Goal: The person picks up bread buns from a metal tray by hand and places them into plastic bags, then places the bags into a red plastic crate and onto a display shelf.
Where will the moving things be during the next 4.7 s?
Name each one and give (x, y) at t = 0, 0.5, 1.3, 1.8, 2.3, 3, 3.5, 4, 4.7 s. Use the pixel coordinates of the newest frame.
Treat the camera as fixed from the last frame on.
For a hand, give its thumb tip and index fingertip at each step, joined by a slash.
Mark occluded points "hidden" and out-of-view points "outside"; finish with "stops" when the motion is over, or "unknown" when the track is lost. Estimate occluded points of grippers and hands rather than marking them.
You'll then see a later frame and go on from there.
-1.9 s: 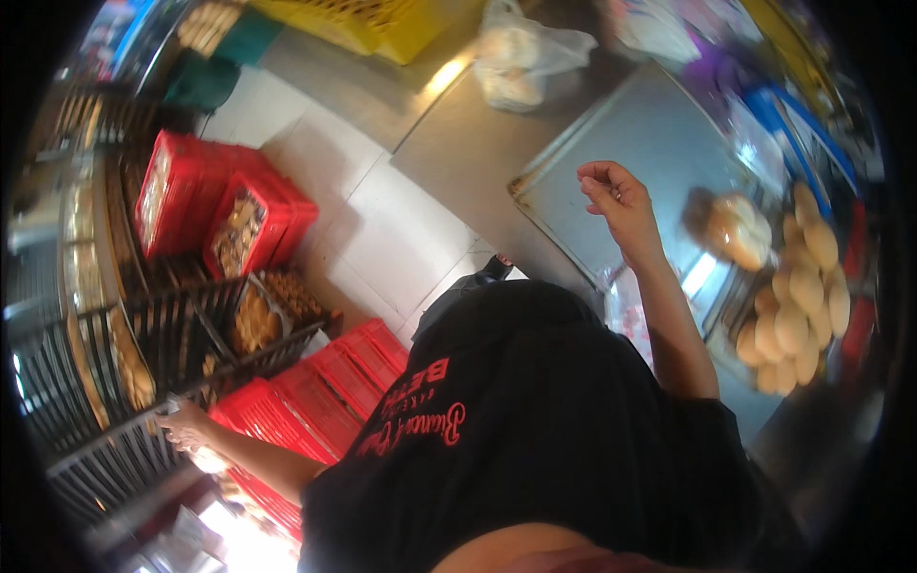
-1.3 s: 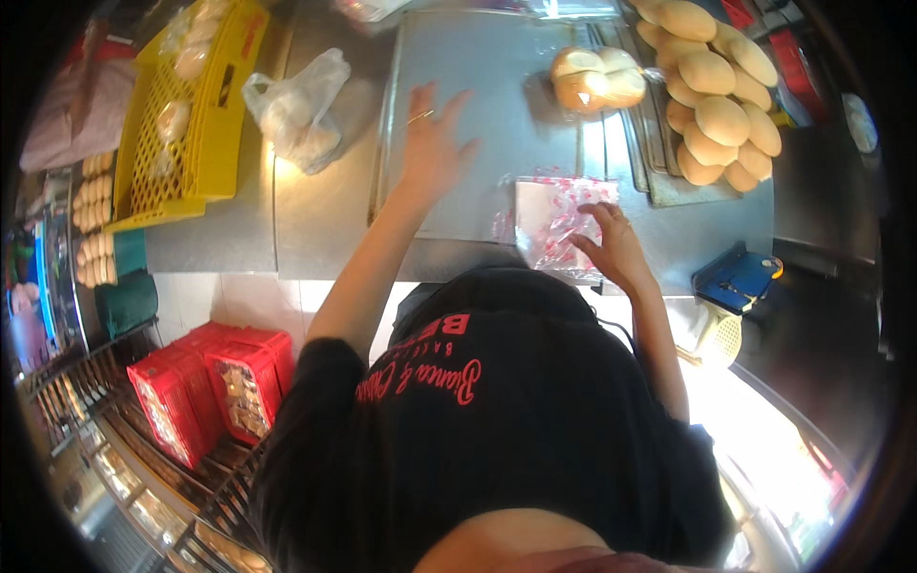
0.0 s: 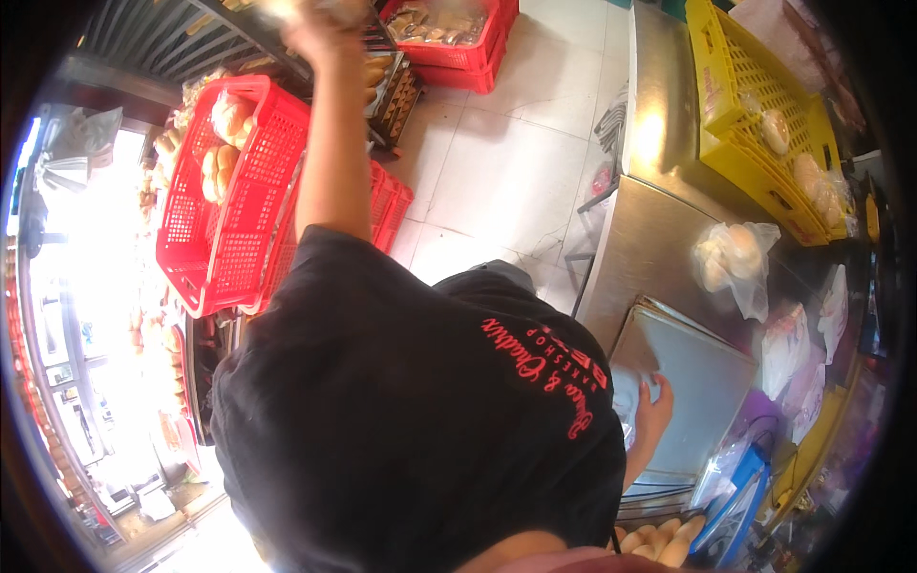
bag of pale-sided buns: (298, 7) (204, 223) (204, 223) (204, 223) (204, 223) (245, 260) (157, 237) (143, 278) (135, 285)
red perforated plastic crate: (229, 193) (229, 193) (212, 205) (190, 245) (191, 246) (210, 217) (264, 191) (261, 187) (235, 202)
left hand: outside (495, 55)/(443, 25) (231, 274)/(200, 262) (227, 286)/(220, 274) (233, 282)/(230, 272) (252, 270)/(273, 250) (147, 245)/(144, 215) (139, 274)/(132, 281) (146, 235)/(132, 227)
right hand: (644, 383)/(657, 375) (621, 383)/(643, 368) (635, 331)/(651, 321) (513, 320)/(529, 285) (322, 277)/(318, 245) (230, 237)/(230, 217) (256, 188)/(272, 193) (249, 183)/(259, 189) (217, 172)/(225, 170)

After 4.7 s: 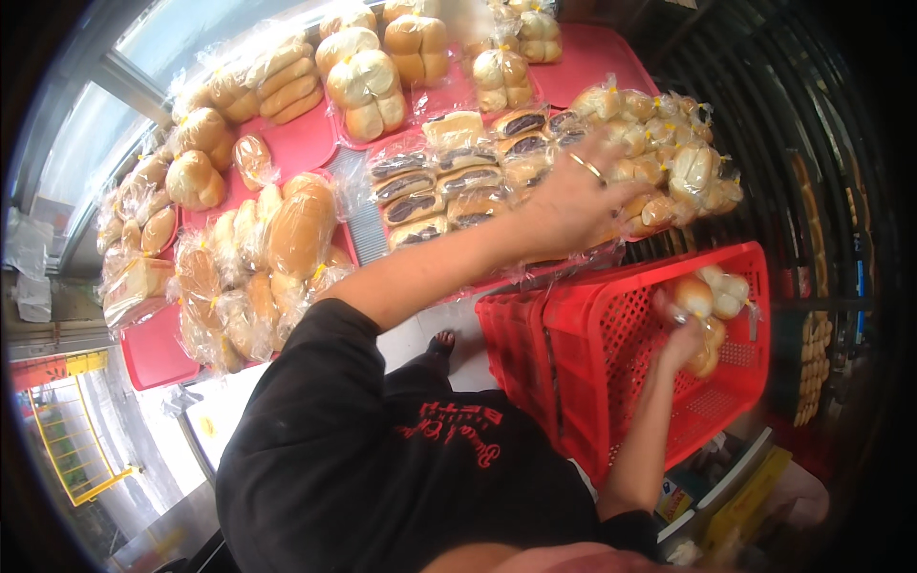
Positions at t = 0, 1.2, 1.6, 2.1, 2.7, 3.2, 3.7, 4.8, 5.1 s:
bag of golden buns: (689, 299) (451, 73) (451, 73) (451, 73) hidden hidden hidden hidden hidden
red perforated plastic crate: (662, 358) (679, 343) (674, 352) (664, 381) (668, 349) (685, 345) (680, 332) stops
metal baking tray of round buns: hidden hidden hidden hidden hidden hidden hidden (825, 311) (815, 336)
left hand: (614, 211)/(646, 184) (429, 45)/(393, 6) (662, 215)/(696, 186) (659, 444)/(690, 426) (706, 371)/(734, 360) (709, 391)/(736, 373) (742, 441)/(767, 437) (800, 337)/(798, 324) (797, 338)/(799, 330)
right hand: (690, 314)/(683, 309) (589, 411)/(634, 389) (589, 408)/(605, 394) (631, 517)/(638, 507) (589, 572)/(591, 569) (613, 571)/(614, 570) (670, 541)/(670, 542) (810, 346)/(799, 331) (811, 373)/(806, 356)

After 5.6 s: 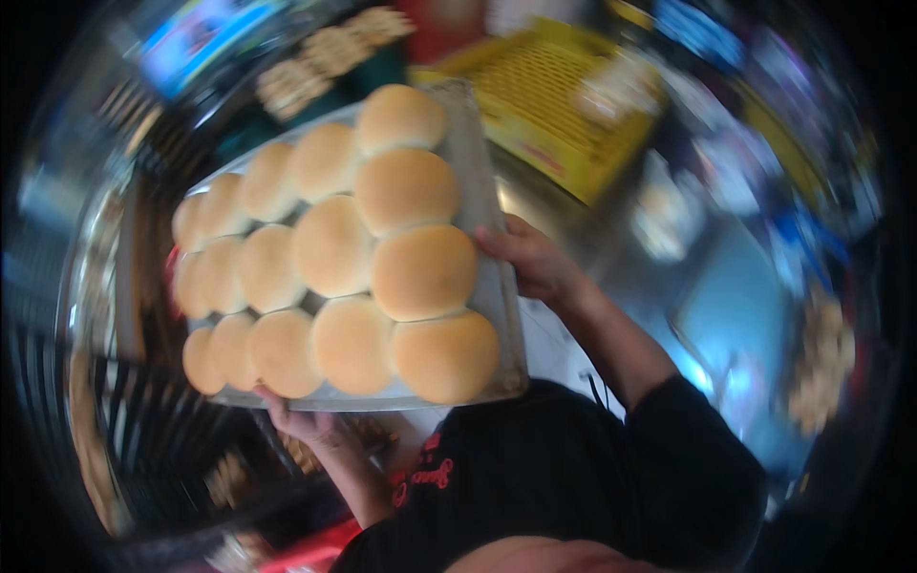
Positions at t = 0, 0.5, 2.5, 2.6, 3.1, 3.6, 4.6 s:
metal baking tray of round buns: (344, 251) (734, 322) (738, 304) stops
clear plastic bag: hidden hidden (774, 393) (779, 406) (757, 414) (756, 409) (781, 352)
left hand: (255, 393)/(262, 355) (694, 276)/(703, 266) (763, 417)/(778, 411) (757, 426)/(773, 420) (741, 415)/(747, 415) (767, 389)/(763, 394) (800, 324)/(803, 319)
right hand: (481, 225)/(443, 220) (780, 415)/(771, 395) (761, 420)/(776, 399) (760, 426)/(776, 406) (745, 421)/(775, 415) (722, 417)/(743, 406) (812, 336)/(803, 344)

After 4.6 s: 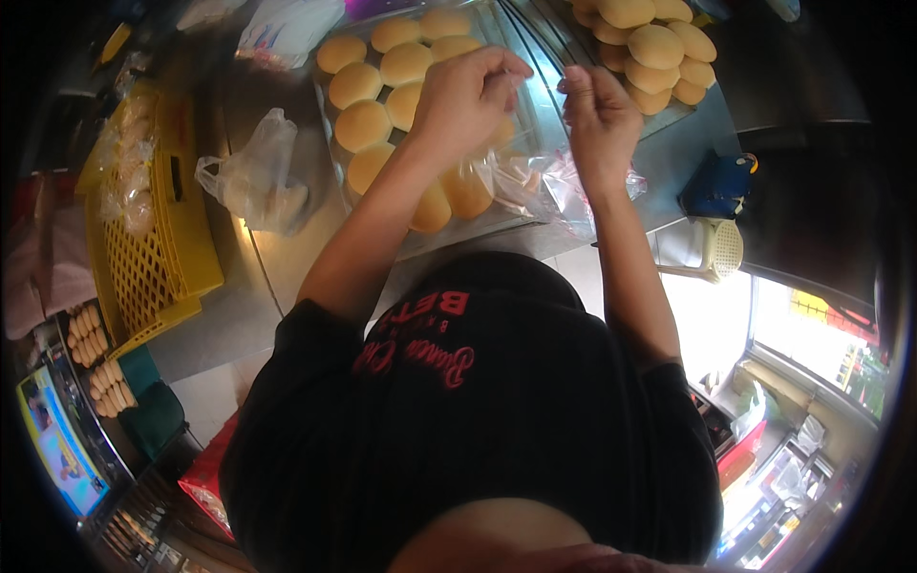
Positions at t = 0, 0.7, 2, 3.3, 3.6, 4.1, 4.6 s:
clear plastic bag: (527, 150) (538, 141) (499, 191) hidden hidden hidden hidden
joined pair of round buns: (484, 175) (484, 175) (484, 175) (478, 166) (486, 166) (463, 183) (529, 121)
joined pair of round buns: (415, 209) (415, 209) (415, 209) (402, 190) (388, 190) (411, 202) (374, 94)
left hand: (519, 79)/(523, 59) (557, 64)/(555, 45) (486, 83)/(492, 83) (413, 209)/(403, 167) (408, 189)/(403, 179) (428, 194)/(407, 173) (390, 94)/(363, 66)
right hand: (565, 69)/(562, 90) (644, 80)/(610, 129) (537, 184)/(518, 162) (496, 182)/(476, 143) (484, 179)/(480, 149) (462, 201)/(474, 151) (531, 132)/(517, 110)

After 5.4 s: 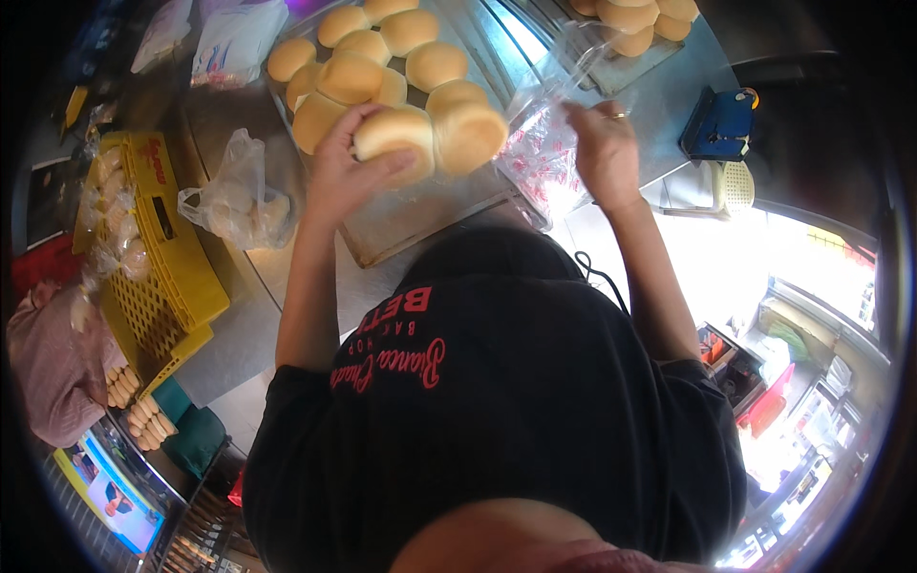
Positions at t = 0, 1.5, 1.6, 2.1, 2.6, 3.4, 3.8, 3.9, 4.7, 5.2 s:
clear plastic bag: (562, 79) (571, 122) (584, 109) (547, 104) (558, 83) (558, 85) (549, 96) (522, 102) (581, 103) (600, 98)
joined pair of round buns: (430, 140) (557, 105) (549, 103) (535, 110) (550, 84) (558, 88) (565, 93) (544, 98) (583, 104) (602, 105)
joined pair of round buns: (335, 100) (335, 100) (335, 100) (335, 100) (343, 96) (396, 64) (548, 100) (514, 105) (560, 95) (600, 89)
left hand: (416, 156)/(394, 115) (526, 123)/(513, 106) (541, 131)/(522, 102) (485, 112)/(460, 92) (356, 105)/(350, 48) (375, 71)/(350, 43) (464, 116)/(452, 91) (449, 125)/(437, 101) (500, 91)/(495, 72) (572, 122)/(596, 66)
right hand: (579, 129)/(567, 107) (530, 153)/(513, 113) (552, 128)/(534, 89) (570, 118)/(539, 80) (554, 98)/(548, 86) (479, 95)/(486, 69) (464, 105)/(479, 78) (445, 127)/(452, 102) (641, 106)/(619, 59) (666, 99)/(654, 53)

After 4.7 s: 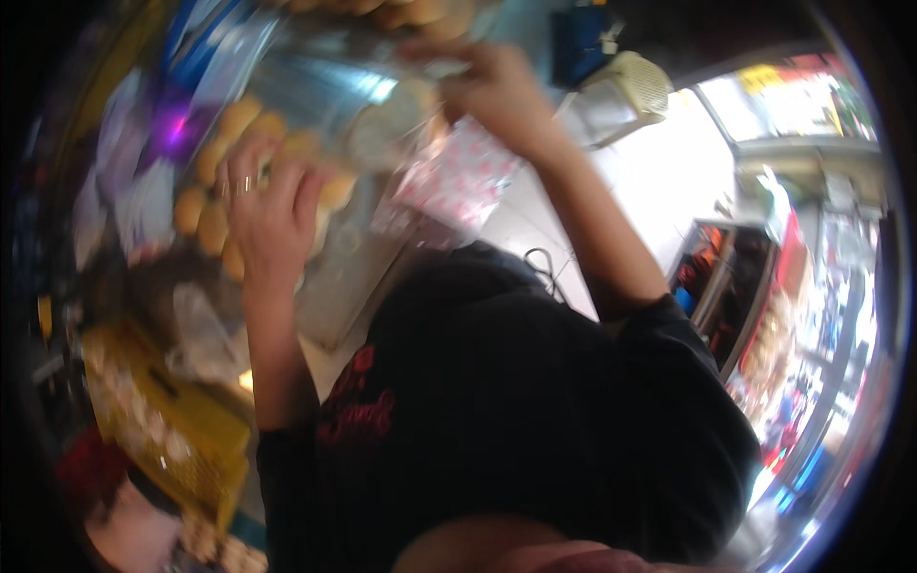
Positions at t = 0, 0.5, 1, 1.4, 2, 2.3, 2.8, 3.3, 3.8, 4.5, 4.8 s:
clear plastic bag: (394, 126) (416, 105) (419, 101) (422, 100) (413, 128) (407, 141) (417, 123) (441, 117) (461, 169) (541, 21) (532, 60)
joined pair of round buns: (394, 126) (420, 110) (419, 118) (423, 117) (416, 136) (419, 139) (423, 143) (458, 131) (474, 185) (541, 24) (535, 67)
joined pair of round buns: (383, 127) (399, 103) (401, 81) (408, 75) (397, 117) (400, 112) (404, 106) (432, 88) (442, 130) outside (528, 37)
left hand: (320, 167)/(305, 156) (413, 140)/(394, 81) (415, 80)/(390, 46) (420, 89)/(395, 50) (427, 114)/(405, 104) (484, 80)/(465, 72) (511, 119)/(518, 92) (422, 158)/(453, 129) (446, 199)/(418, 124) (550, 38)/outside (515, 48)/(507, 46)
right hand: (446, 89)/(405, 61) (469, 63)/(437, 29) (454, 80)/(457, 74) (456, 69)/(453, 70) (433, 129)/(419, 79) (411, 148)/(401, 100) (453, 124)/(459, 88) (487, 61)/(458, 63) (497, 78)/(463, 83) (586, 9)/(596, 14) (598, 42)/(577, 50)

